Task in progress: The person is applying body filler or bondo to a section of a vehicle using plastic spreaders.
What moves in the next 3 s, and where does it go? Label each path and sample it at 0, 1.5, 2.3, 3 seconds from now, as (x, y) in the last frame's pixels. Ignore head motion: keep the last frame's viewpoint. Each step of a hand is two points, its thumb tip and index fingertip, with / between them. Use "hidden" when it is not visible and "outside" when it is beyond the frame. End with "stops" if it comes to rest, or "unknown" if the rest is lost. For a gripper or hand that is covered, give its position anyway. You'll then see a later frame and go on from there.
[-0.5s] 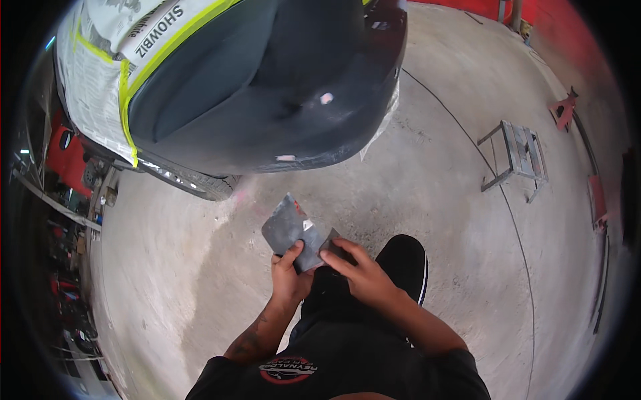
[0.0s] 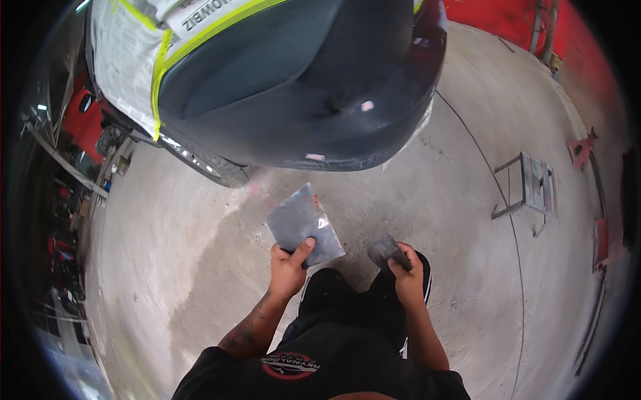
large gray spreader with filler and red marks: (304, 225) (329, 210) (227, 122) (322, 286)
small black spreader: (388, 254) (427, 297) (379, 327) (374, 338)
left hand: (309, 238)/(310, 230) (316, 224)/(318, 213) (221, 135)/(224, 124) (315, 284)/(323, 282)
right hand: (391, 259)/(391, 245) (429, 278)/(415, 265) (378, 306)/(360, 297) (377, 313)/(358, 299)

